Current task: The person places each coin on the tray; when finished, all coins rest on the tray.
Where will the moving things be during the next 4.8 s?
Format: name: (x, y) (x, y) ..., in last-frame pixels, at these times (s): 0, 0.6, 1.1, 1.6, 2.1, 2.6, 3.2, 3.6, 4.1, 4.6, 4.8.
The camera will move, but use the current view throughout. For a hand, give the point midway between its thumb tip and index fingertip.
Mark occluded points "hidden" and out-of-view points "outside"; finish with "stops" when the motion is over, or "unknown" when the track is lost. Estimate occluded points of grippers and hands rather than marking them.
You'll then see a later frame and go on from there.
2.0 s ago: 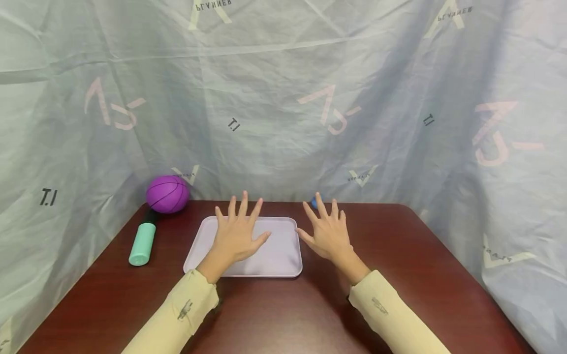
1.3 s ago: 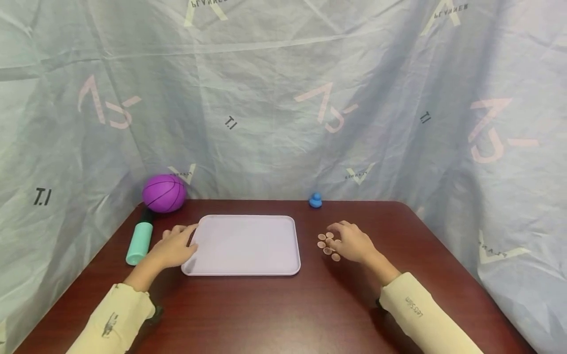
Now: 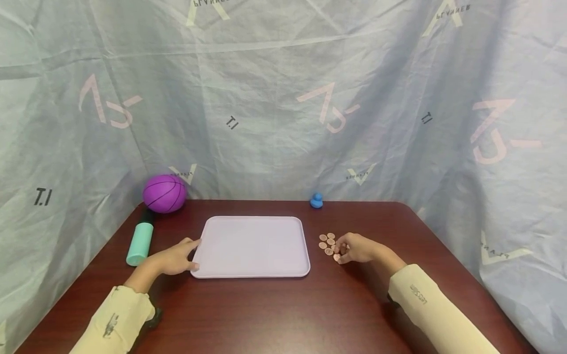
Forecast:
lavender plastic tray: (252, 246) (262, 251) (262, 250) (262, 251) (265, 254) stops
copper coin: (338, 257) (339, 258) (331, 252) (308, 237) (292, 237) (279, 237) (269, 234) (255, 235) (240, 233) stops
left hand: (203, 254) (213, 260) (212, 258) (213, 259) (215, 261) (216, 262) (214, 259) stops
right hand: (341, 259) (344, 261) (334, 254) (311, 239) (296, 238) (283, 238) (271, 235) (260, 236) (245, 235) (253, 232) (264, 231)

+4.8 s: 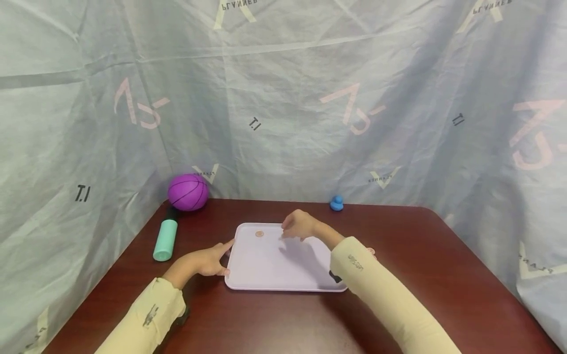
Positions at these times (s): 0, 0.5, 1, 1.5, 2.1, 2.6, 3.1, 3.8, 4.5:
copper coin: (350, 257) (350, 257) (350, 257) (349, 257) (348, 254) (348, 256) (342, 242) (300, 233) (281, 235)
right hand: (285, 233) (324, 238) (356, 251) (353, 258) (352, 256) (352, 258) (343, 244) (304, 234) (285, 236)

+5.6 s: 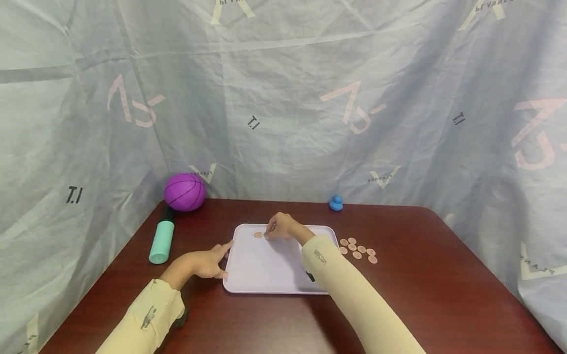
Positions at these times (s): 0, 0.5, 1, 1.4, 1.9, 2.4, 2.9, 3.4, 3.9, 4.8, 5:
copper coin: (344, 251) (344, 251) (344, 251) (344, 251) (344, 251) (344, 251) (344, 252) (343, 250) (344, 249) (328, 234) (317, 234)
right hand: (271, 236) (271, 236) (277, 232) (298, 230) (333, 239) (350, 247) (347, 251) (348, 251) (348, 253) (330, 235) (320, 234)

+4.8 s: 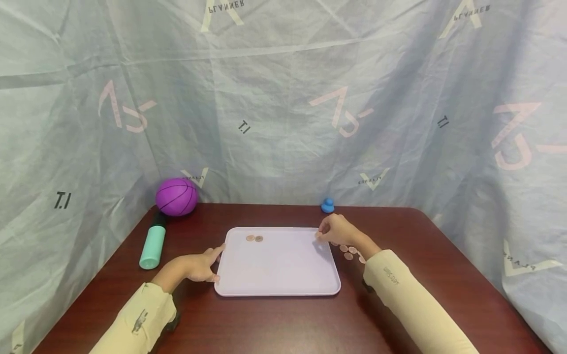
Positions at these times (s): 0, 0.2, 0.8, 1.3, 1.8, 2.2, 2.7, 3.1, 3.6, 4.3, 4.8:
copper coin: (319, 235) (308, 235) (287, 236) (277, 240) (269, 239) stops
right hand: (321, 236) (311, 236) (291, 237) (281, 241) (273, 240) (271, 240) (272, 239) (285, 233) (311, 228) (348, 249) (353, 258)

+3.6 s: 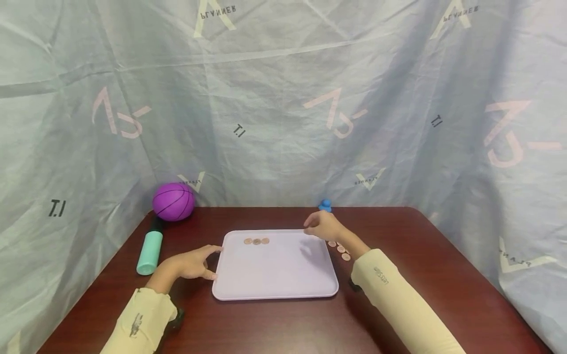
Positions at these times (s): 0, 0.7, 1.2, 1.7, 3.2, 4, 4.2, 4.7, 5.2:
copper coin: (346, 257) (346, 257) (346, 256) (346, 256) (319, 238) (290, 243) (286, 243) (278, 241) (275, 241)
right hand: (308, 229) (345, 250) (350, 258) (350, 258) (321, 238) (293, 244) (290, 244) (281, 242) (278, 241)

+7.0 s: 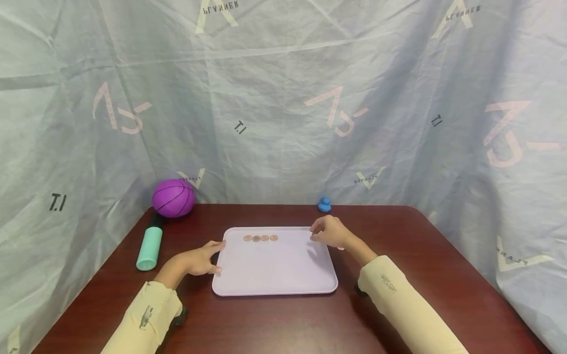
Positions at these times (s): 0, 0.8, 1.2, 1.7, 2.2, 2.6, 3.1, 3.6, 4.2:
copper coin: (360, 258) (360, 258) (360, 258) (360, 258) (357, 257) (356, 256) (353, 257) (344, 248) (318, 239)
right hand: (314, 235) (349, 249) (361, 255) (366, 261) (361, 259) (359, 258) (355, 260) (346, 250) (320, 241)

